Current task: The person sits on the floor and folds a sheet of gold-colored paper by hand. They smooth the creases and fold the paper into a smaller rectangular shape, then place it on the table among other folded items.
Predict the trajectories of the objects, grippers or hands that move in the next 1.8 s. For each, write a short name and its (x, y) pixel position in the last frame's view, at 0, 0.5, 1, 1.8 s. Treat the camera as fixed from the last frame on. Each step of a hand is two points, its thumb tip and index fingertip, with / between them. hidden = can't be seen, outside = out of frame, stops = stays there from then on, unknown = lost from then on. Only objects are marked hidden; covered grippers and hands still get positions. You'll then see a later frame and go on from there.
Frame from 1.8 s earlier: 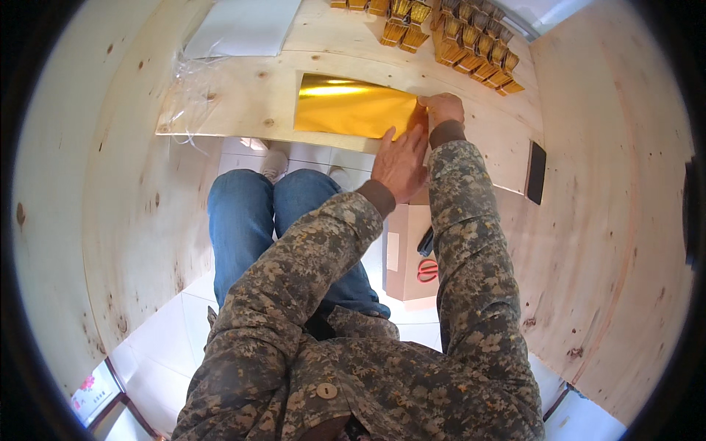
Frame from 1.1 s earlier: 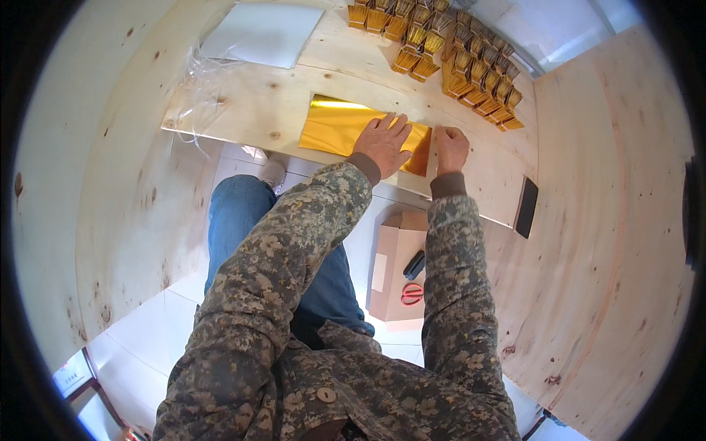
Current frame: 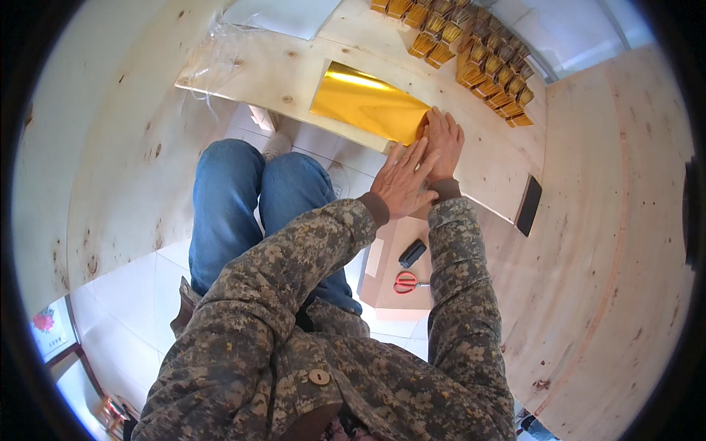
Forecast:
left hand: (434, 195)/(435, 147) (438, 190)/(429, 140) (384, 147)/(349, 105) (418, 133)/(405, 99)

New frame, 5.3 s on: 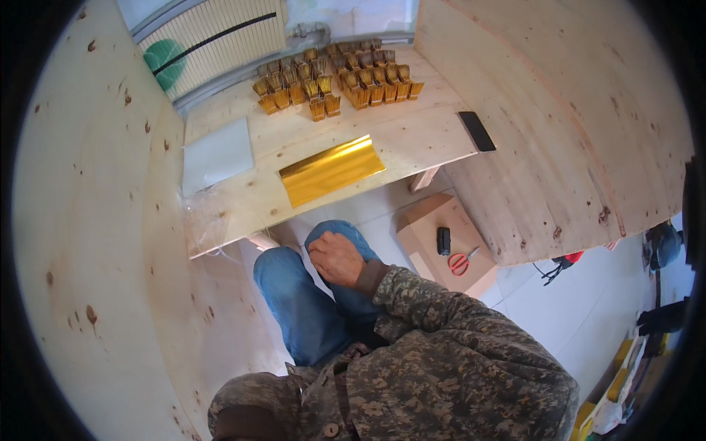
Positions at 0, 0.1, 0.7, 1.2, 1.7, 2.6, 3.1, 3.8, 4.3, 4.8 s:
right hand: (316, 262)/(314, 259) (316, 262)/(314, 259) (344, 235)/(340, 225) (349, 209)/(355, 178) (349, 212)/(352, 183) (349, 207)/(350, 187) (352, 208)/(350, 187) (355, 205)/(353, 186) stops

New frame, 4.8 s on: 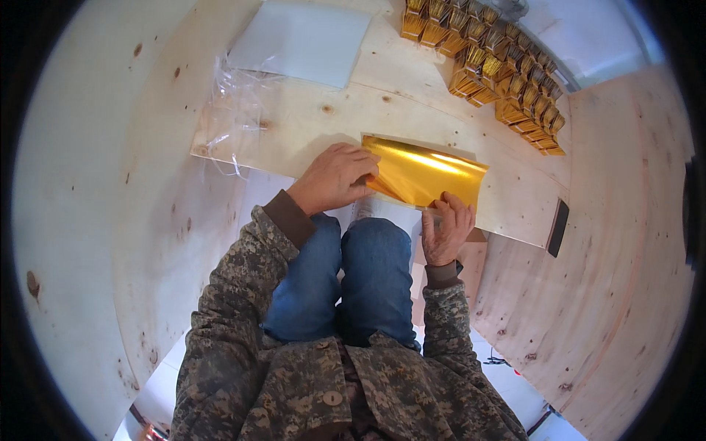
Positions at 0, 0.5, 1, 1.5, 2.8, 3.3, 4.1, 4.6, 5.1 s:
left hand: (368, 189)/(370, 174) (380, 178)/(374, 164) (384, 177)/(375, 163) (380, 159)/(383, 139) (400, 211)/(395, 160) (399, 213)/(395, 159) (396, 216)/(393, 158) stops
right hand: (424, 210)/(437, 202) (435, 203)/(441, 197) (402, 187)/(406, 187) (412, 179)/(413, 181) (418, 177)/(421, 173) (420, 177)/(422, 172) (421, 177)/(423, 170) (421, 176)/(422, 165) (419, 175)/(420, 164)

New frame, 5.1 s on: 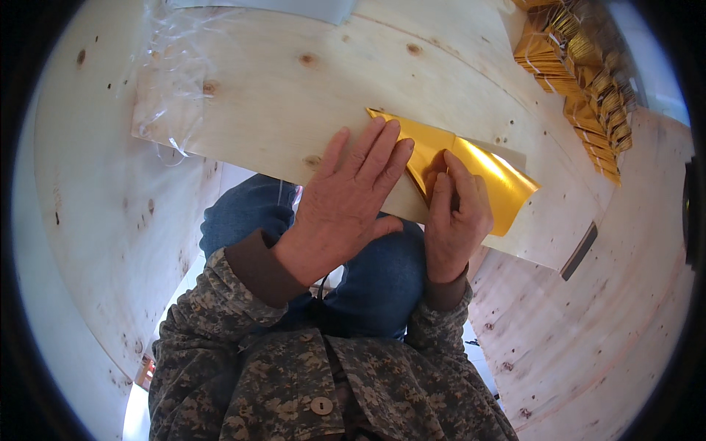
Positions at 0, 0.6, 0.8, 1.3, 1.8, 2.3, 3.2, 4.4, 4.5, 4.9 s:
left hand: (394, 226)/(408, 145) (387, 226)/(409, 146) (387, 224)/(407, 145) (385, 225)/(410, 144) (382, 221)/(409, 144) (379, 218)/(408, 144) (380, 204)/(405, 144) (371, 212)/(405, 144) stops

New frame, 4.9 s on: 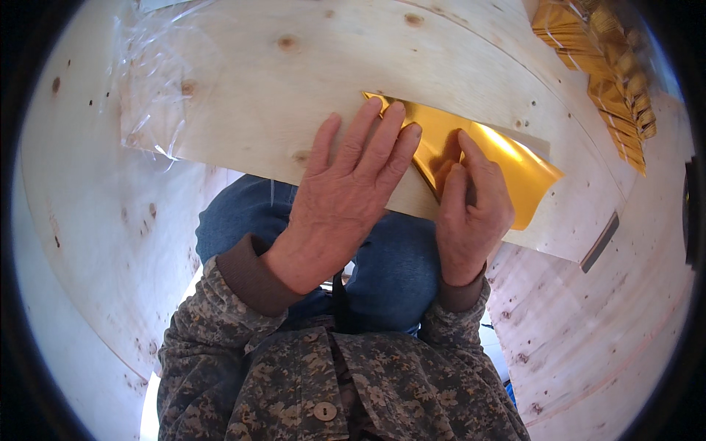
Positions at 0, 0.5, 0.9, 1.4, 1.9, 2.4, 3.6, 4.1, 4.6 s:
gold foil paper sheet: (461, 149) (460, 148) (460, 148) (461, 150) (461, 149) (460, 149) (465, 136) (465, 129) (462, 131)
left hand: (379, 204)/(412, 129) (382, 202)/(412, 130) (382, 202)/(411, 130) (386, 195)/(411, 130) (381, 201)/(412, 130) (380, 194)/(411, 129) (374, 155)/(407, 103) (384, 163)/(436, 125) (396, 176)/(451, 149)
right hand: (457, 166)/(462, 135) (459, 165)/(464, 136) (462, 165)/(464, 136) (464, 165)/(465, 136) (465, 167)/(465, 138) (458, 163)/(463, 133) (474, 138)/(459, 110) (476, 129)/(460, 101) (478, 134)/(460, 101)

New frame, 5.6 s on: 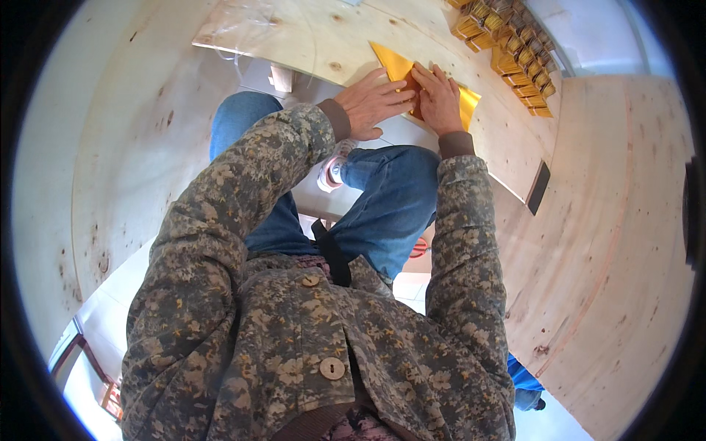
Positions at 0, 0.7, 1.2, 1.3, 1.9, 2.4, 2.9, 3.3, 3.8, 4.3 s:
gold foil paper sheet: (415, 85) (413, 81) (416, 84) (416, 84) (416, 84) (409, 85) (402, 99) (392, 96) (390, 92) (413, 77)
left hand: (379, 125)/(413, 104) (385, 131)/(411, 97) (395, 129)/(408, 81) (394, 134)/(409, 86) (389, 97)/(382, 53) (381, 108)/(372, 100) (393, 106)/(390, 115) (366, 92)/(365, 96) (377, 63)/(370, 54) (401, 121)/(419, 91)
right hand: (424, 91)/(411, 70) (413, 85)/(412, 71) (406, 105)/(413, 70) (405, 108)/(413, 70) (404, 109)/(412, 72) (401, 101)/(410, 74) (407, 93)/(406, 89) (407, 77)/(411, 69) (426, 83)/(423, 88) (438, 96)/(432, 98)

